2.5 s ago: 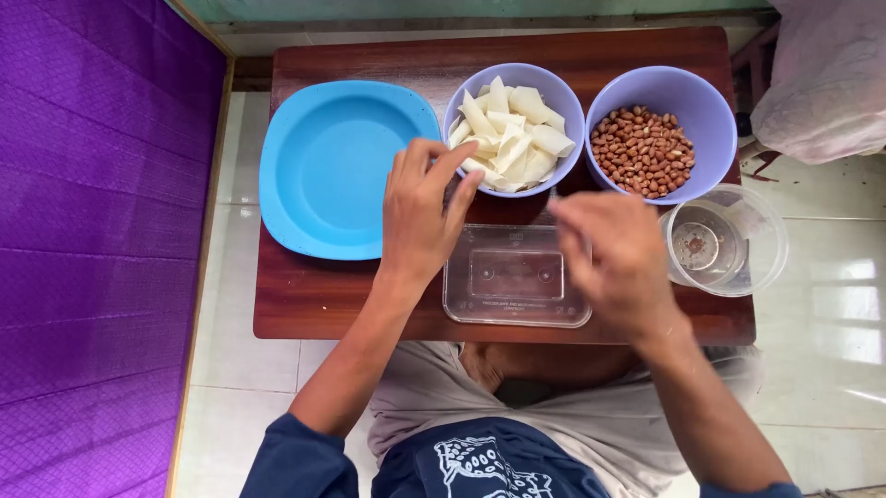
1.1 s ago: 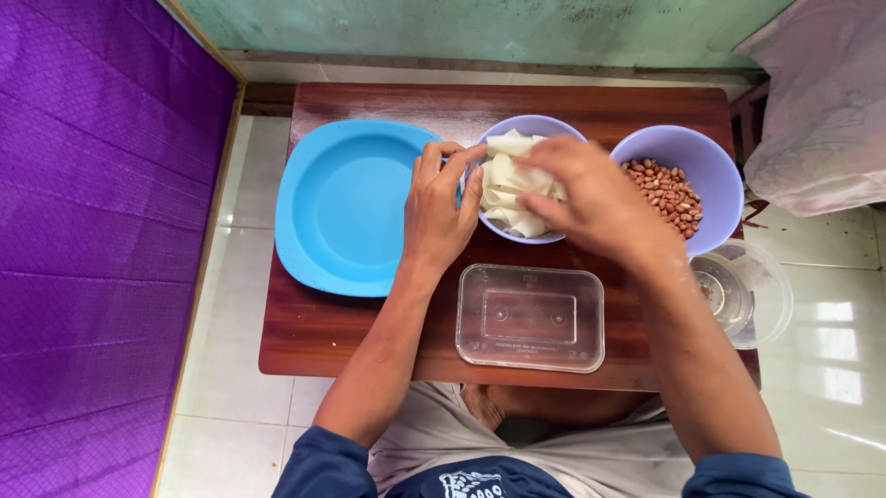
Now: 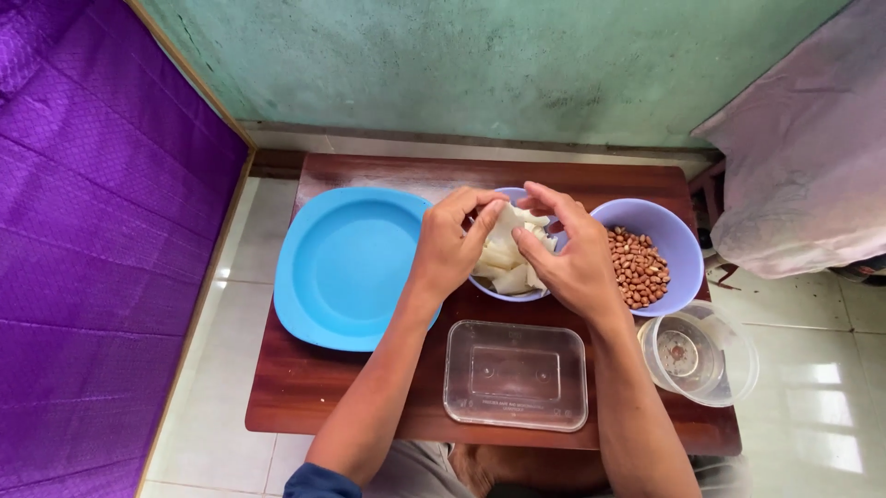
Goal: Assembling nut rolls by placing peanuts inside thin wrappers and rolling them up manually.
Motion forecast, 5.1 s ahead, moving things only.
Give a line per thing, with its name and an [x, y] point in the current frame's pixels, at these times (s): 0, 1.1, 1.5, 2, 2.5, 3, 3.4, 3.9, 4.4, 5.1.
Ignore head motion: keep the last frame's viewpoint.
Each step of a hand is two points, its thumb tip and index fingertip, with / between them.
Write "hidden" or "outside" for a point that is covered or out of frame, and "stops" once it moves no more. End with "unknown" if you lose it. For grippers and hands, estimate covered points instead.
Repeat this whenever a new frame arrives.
thin white square wrapper: [509, 221] [523, 234] [526, 246] [530, 242] [522, 247] [515, 231] [516, 227] [519, 232] [516, 225] [520, 231]
left hand: [503, 204]/[508, 198] [517, 232]/[520, 229] [514, 236]/[517, 245] [522, 259]/[515, 208] [501, 231]/[517, 222] [514, 243]/[509, 210] [501, 228]/[499, 182] [515, 242]/[519, 215] [514, 239]/[508, 197] [508, 231]/[511, 214]
right hand: [515, 234]/[522, 189] [547, 223]/[542, 218] [541, 227]/[539, 223] [553, 222]/[540, 222] [532, 253]/[521, 256] [513, 244]/[540, 195] [525, 240]/[545, 190] [542, 232]/[540, 204] [520, 237]/[546, 187] [533, 228]/[540, 210]

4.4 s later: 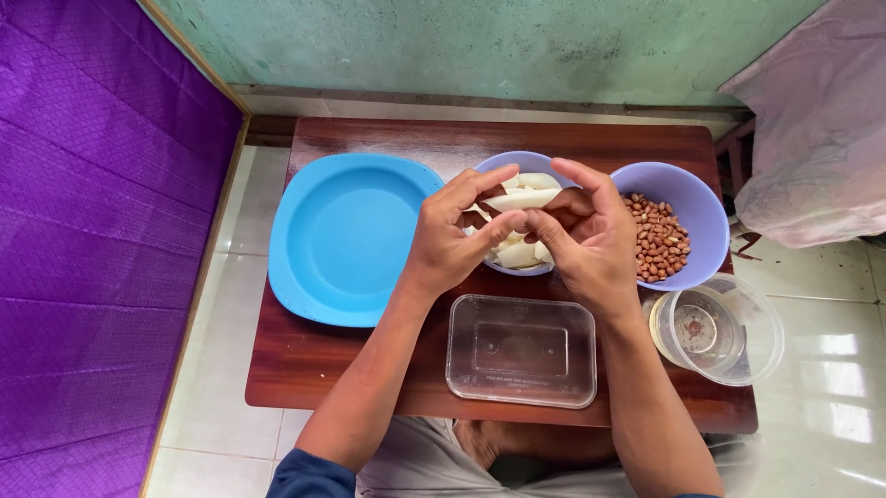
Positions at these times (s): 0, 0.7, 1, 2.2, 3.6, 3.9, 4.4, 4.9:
thin white square wrapper: [523, 201] [527, 207] [530, 207] [527, 211] [523, 219] [530, 296] [529, 326] [535, 323]
left hand: [521, 216]/[515, 170] [514, 207]/[518, 189] [510, 203]/[517, 186] [520, 217]/[506, 161] [507, 222]/[507, 192] [508, 288]/[517, 280] [515, 323]/[520, 314] [518, 326]/[523, 308]
right hand: [527, 214]/[556, 159] [542, 204]/[550, 185] [544, 203]/[555, 185] [545, 200]/[553, 193] [536, 224]/[546, 201] [551, 290]/[562, 266] [544, 316]/[551, 300] [559, 318]/[558, 303]

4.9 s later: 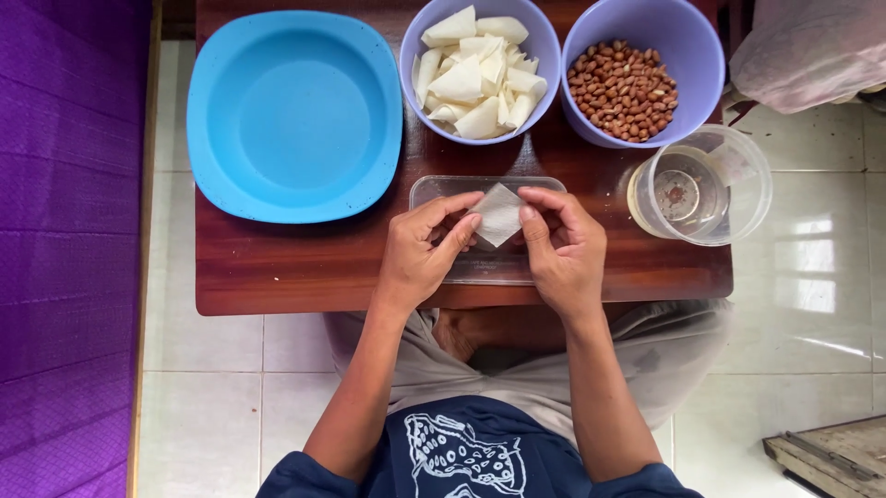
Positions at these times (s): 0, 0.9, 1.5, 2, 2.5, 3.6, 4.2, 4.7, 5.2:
thin white square wrapper: [497, 214] [489, 211] [488, 200] [491, 205] [488, 207] [466, 217] [481, 209] [483, 208] [504, 228]
left hand: [476, 219]/[481, 198] [487, 216]/[480, 191] [470, 193]/[479, 188] [471, 190]/[484, 190] [483, 196]/[488, 190] [450, 209]/[443, 184] [462, 226]/[461, 211] [465, 219]/[465, 209] [477, 194]/[481, 189]
right hand: [522, 206]/[520, 190] [505, 199]/[505, 187] [505, 183]/[503, 178] [508, 179]/[501, 181] [507, 186]/[509, 194] [491, 180]/[493, 163] [507, 213]/[492, 207] [499, 213]/[496, 206] [540, 211]/[534, 202]

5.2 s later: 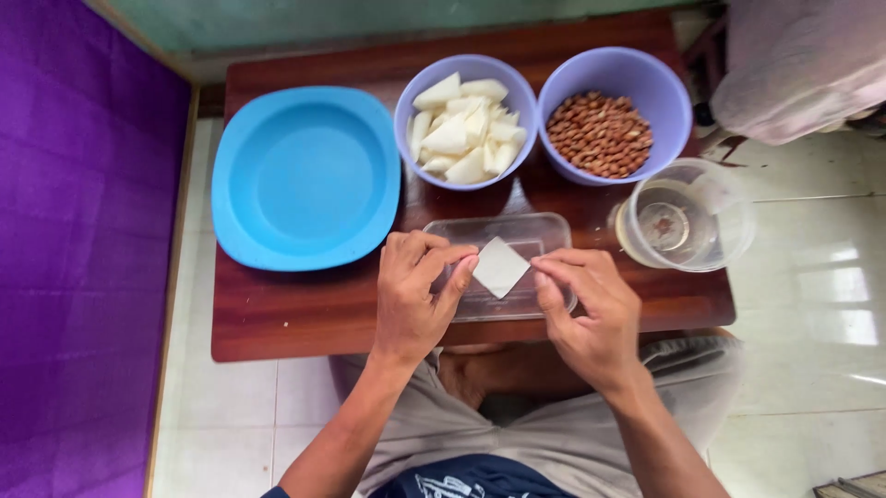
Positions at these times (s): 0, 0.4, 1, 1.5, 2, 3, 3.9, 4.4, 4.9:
left hand: [477, 259]/[481, 254] [548, 186]/[549, 174] [555, 183]/[556, 179] stops
right hand: [540, 272]/[533, 264] [572, 187]/[563, 131] [578, 187]/[573, 154] [606, 156]/[603, 141] [628, 149]/[618, 138] [599, 162]/[601, 153] [648, 137]/[633, 120] [614, 183]/[601, 170] [615, 142]/[619, 141]

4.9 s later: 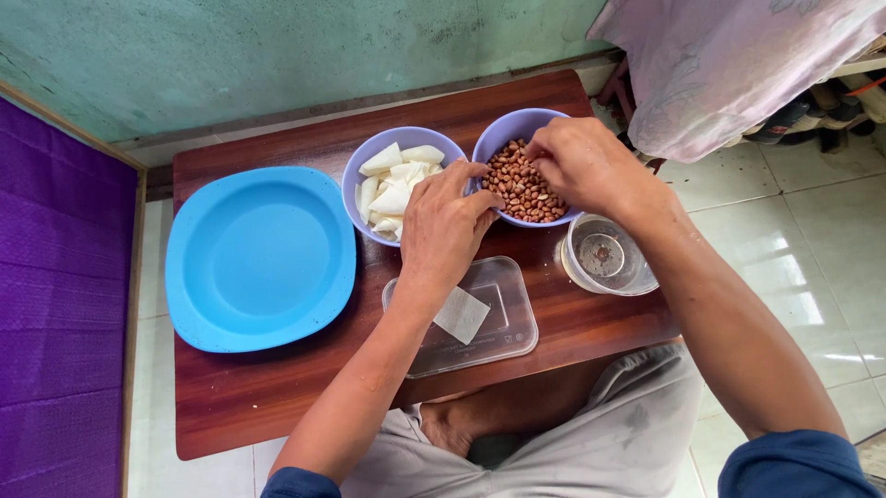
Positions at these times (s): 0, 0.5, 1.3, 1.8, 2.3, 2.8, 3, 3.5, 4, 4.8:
reddish-brown peanut: hidden hidden hidden hidden hidden hidden [471, 308] [485, 296] hidden hidden
left hand: [492, 211]/[497, 206] [490, 211]/[496, 207] [492, 212]/[498, 207] [492, 213]/[497, 208] [492, 216]/[502, 200] [473, 296]/[477, 290] [454, 328]/[455, 324] [476, 315]/[478, 294] [490, 187]/[499, 174] [492, 194]/[498, 181]
right hand: [539, 164]/[543, 162] [544, 168]/[536, 155] [544, 155]/[540, 158] [541, 160]/[539, 164] [539, 184]/[532, 181] [500, 294]/[486, 274] [477, 312]/[468, 308] [486, 303]/[486, 293] [557, 187]/[548, 178] [508, 199]/[507, 193]

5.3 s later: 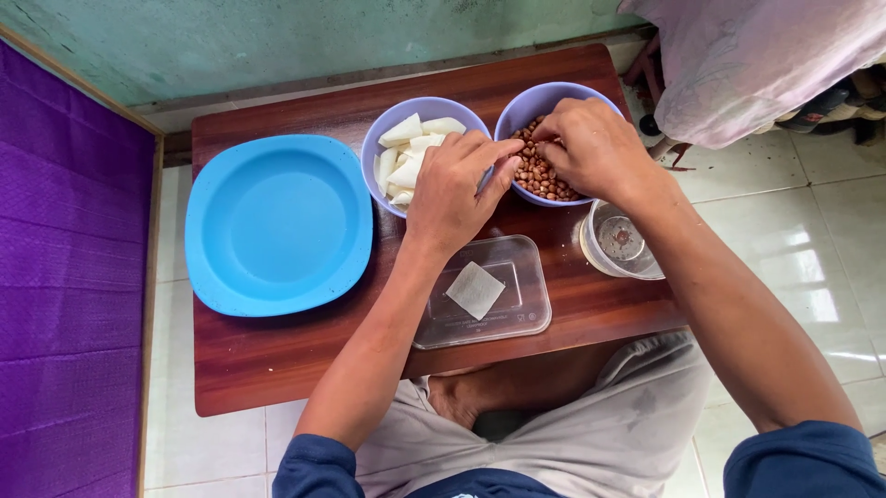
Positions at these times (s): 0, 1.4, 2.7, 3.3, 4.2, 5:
thin white square wrapper: [475, 290] [469, 276] stops
left hand: [516, 159]/[520, 147] [467, 301]/[467, 299] [467, 299]/[464, 296] [460, 296]/[463, 292] stops
right hand: [544, 148]/[547, 144] [479, 298]/[473, 292] [482, 302]/[472, 295] [479, 294]/[472, 288] stops

